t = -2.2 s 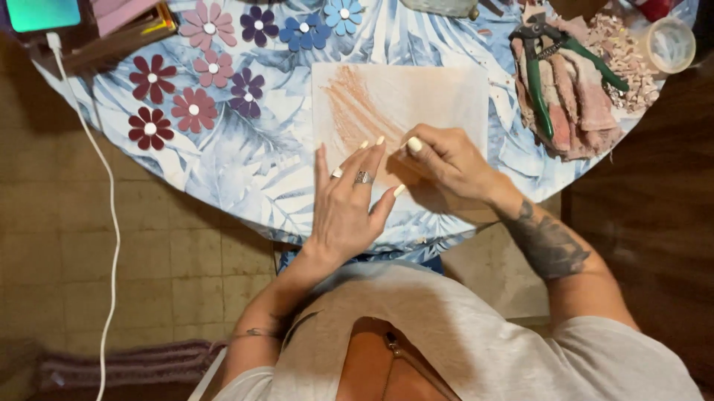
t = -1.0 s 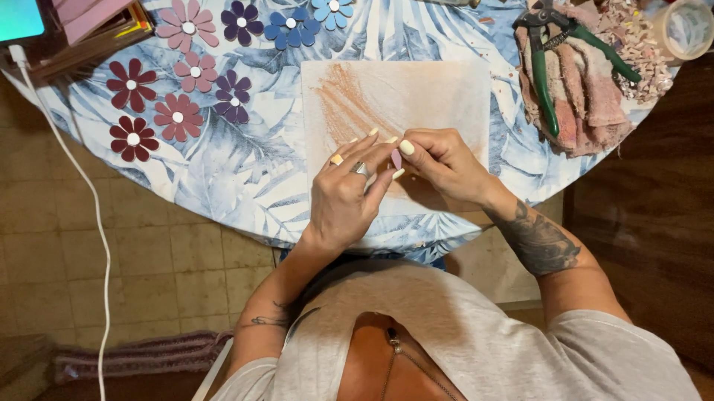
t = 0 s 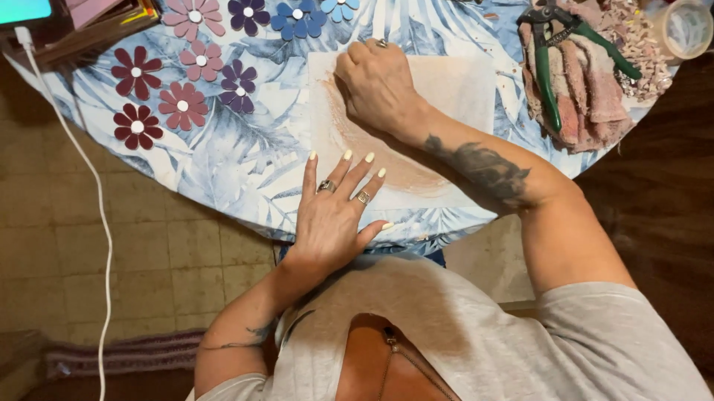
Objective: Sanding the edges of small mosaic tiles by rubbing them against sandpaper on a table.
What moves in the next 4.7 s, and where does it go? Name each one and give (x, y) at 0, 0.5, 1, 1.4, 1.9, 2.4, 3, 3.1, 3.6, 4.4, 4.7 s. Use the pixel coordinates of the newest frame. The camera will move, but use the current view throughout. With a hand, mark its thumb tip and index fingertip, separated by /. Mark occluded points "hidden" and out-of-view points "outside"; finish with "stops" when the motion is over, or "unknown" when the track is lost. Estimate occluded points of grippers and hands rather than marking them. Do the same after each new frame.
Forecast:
pink petal-shaped mosaic tile: hidden hidden hidden (410, 150) (401, 162) hidden hidden hidden (411, 154) hidden hidden
left hand: (385, 223)/(381, 173) (387, 227)/(380, 175) (387, 234)/(380, 177) (389, 186)/(383, 151) (397, 173)/(401, 149) (379, 200)/(377, 175) (378, 207)/(375, 175) (381, 203)/(377, 174) (405, 168)/(410, 145) (389, 214)/(385, 169) (390, 218)/(384, 168)
right hand: (338, 71)/(351, 74) (389, 155)/(400, 151) (452, 170)/(455, 163) (416, 147)/(418, 166) (402, 159)/(408, 180) (418, 171)/(429, 170) (411, 169)/(419, 163) (465, 157)/(465, 151) (418, 152)/(424, 167) (423, 169)/(432, 163) (343, 64)/(359, 73)

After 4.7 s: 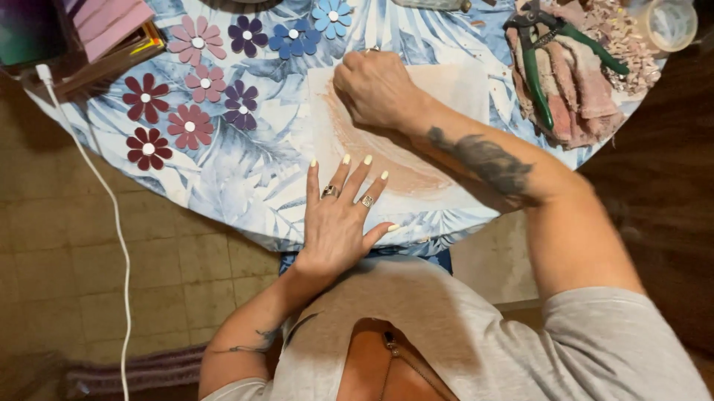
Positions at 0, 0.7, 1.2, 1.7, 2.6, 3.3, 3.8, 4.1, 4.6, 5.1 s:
pink petal-shaped mosaic tile: hidden hidden hidden (401, 153) hidden (419, 147) (414, 151) hidden hidden hidden
left hand: (393, 223)/(385, 176) (397, 233)/(383, 179) (393, 192)/(381, 153) (399, 164)/(400, 150) (399, 215)/(387, 167) (405, 171)/(398, 138) (411, 163)/(410, 151) (413, 183)/(406, 158) (399, 214)/(393, 173) (404, 218)/(393, 172)
right hand: (340, 80)/(356, 87) (345, 102)/(356, 100) (422, 149)/(424, 151) (391, 153)/(395, 162) (358, 110)/(370, 117) (424, 136)/(421, 149) (417, 146)/(417, 159) (430, 156)/(434, 157) (359, 84)/(365, 90) (409, 155)/(409, 149)

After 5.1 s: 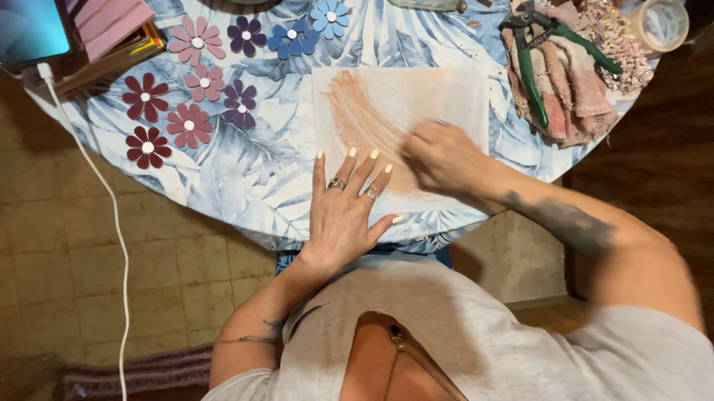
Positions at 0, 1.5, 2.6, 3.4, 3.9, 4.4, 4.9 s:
pink petal-shaped mosaic tile: hidden (410, 159) hidden (399, 156) (398, 171) (401, 171) (408, 167)
left hand: (400, 216)/(389, 171) (406, 179)/(408, 156) (407, 199)/(400, 165) (396, 168)/(402, 144) (398, 176)/(410, 156) (393, 181)/(406, 161) (401, 196)/(404, 166)
right hand: (405, 154)/(405, 149) (409, 153)/(411, 164) (470, 154)/(474, 145) (405, 151)/(394, 174) (394, 159)/(397, 178) (414, 159)/(408, 187) (413, 163)/(406, 170)

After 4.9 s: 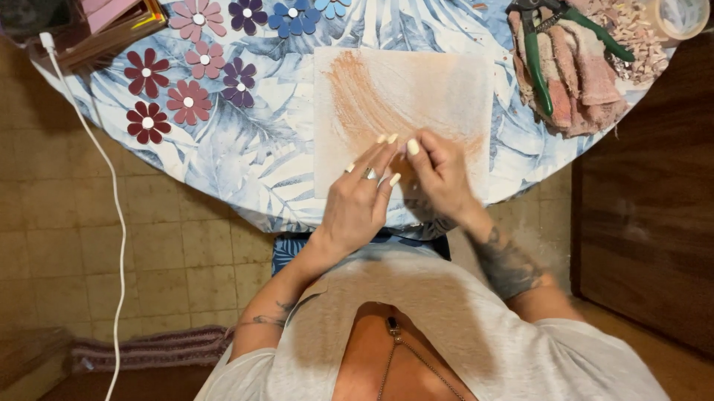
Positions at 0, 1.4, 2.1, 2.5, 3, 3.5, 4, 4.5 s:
pink petal-shaped mosaic tile: (404, 148) (404, 143) (397, 147) (398, 147) (397, 151) (398, 158) (393, 161) hidden
left hand: (394, 175)/(397, 144) (392, 162)/(402, 126) (386, 160)/(400, 132) (391, 162)/(392, 133) (386, 163)/(396, 141) (394, 172)/(401, 144) (395, 176)/(399, 144) (385, 182)/(383, 152)
right hand: (408, 143)/(402, 151) (407, 135)/(406, 155) (405, 136)/(401, 155) (405, 137)/(405, 165) (400, 154)/(401, 173) (405, 155)/(402, 178) (394, 152)/(390, 173) (415, 140)/(424, 146)

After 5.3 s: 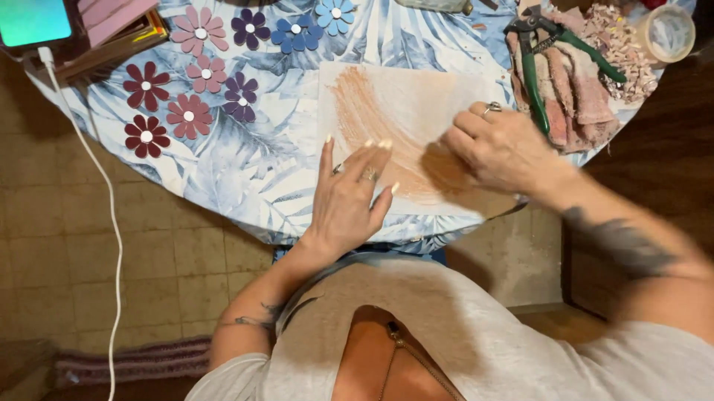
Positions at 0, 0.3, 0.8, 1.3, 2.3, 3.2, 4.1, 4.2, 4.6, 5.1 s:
pink petal-shaped mosaic tile: hidden (406, 149) (399, 150) (401, 156) (397, 162) (374, 166) (213, 50) (210, 50) (210, 45) (214, 44)
left hand: (393, 187)/(390, 150) (396, 172)/(403, 130) (391, 167)/(403, 131) (390, 175)/(399, 145) (390, 173)/(399, 147) (367, 168)/(370, 158) (271, 139)/(258, 120) stops
right hand: (458, 144)/(465, 147) (412, 143)/(401, 158) (412, 136)/(399, 155) (394, 155)/(405, 166) (418, 147)/(397, 169) (381, 165)/(374, 164) (209, 48)/(216, 41) (208, 48)/(213, 41) (209, 47)/(222, 46) (226, 44)/(229, 39)

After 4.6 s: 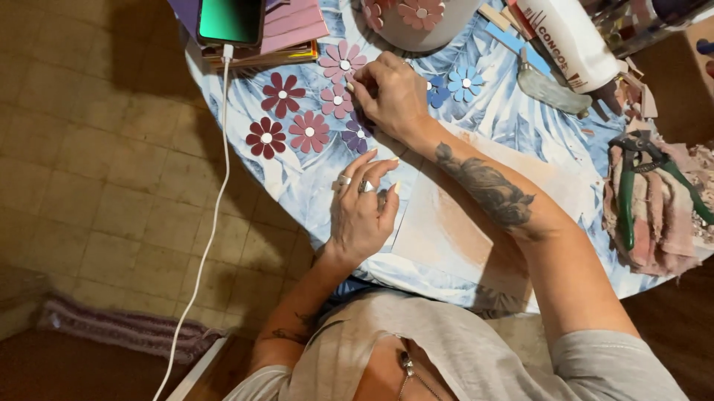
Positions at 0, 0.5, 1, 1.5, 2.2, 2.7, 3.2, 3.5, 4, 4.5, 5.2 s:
pink petal-shaped mosaic tile: hidden (358, 69) (360, 70) (426, 134) (537, 221) (529, 232) hidden hidden hidden hidden hidden
left hand: (392, 184)/(393, 166) (392, 184)/(392, 166) (391, 184)/(392, 166) (408, 188)/(406, 165) (541, 234)/(549, 211) (521, 240)/(533, 224) (492, 287)/(497, 252) (483, 287)/(488, 252) (483, 298)/(491, 253) (477, 300)/(487, 253) (477, 304)/(490, 252)
right hand: (352, 81)/(363, 83) (370, 84)/(373, 80) (364, 84)/(372, 80) (428, 131)/(433, 134) (538, 215)/(524, 215) (527, 232)/(515, 237) (525, 270)/(535, 270) (476, 190)/(484, 190) (528, 266)/(533, 270) (502, 226)/(508, 228) (523, 248)/(520, 240)

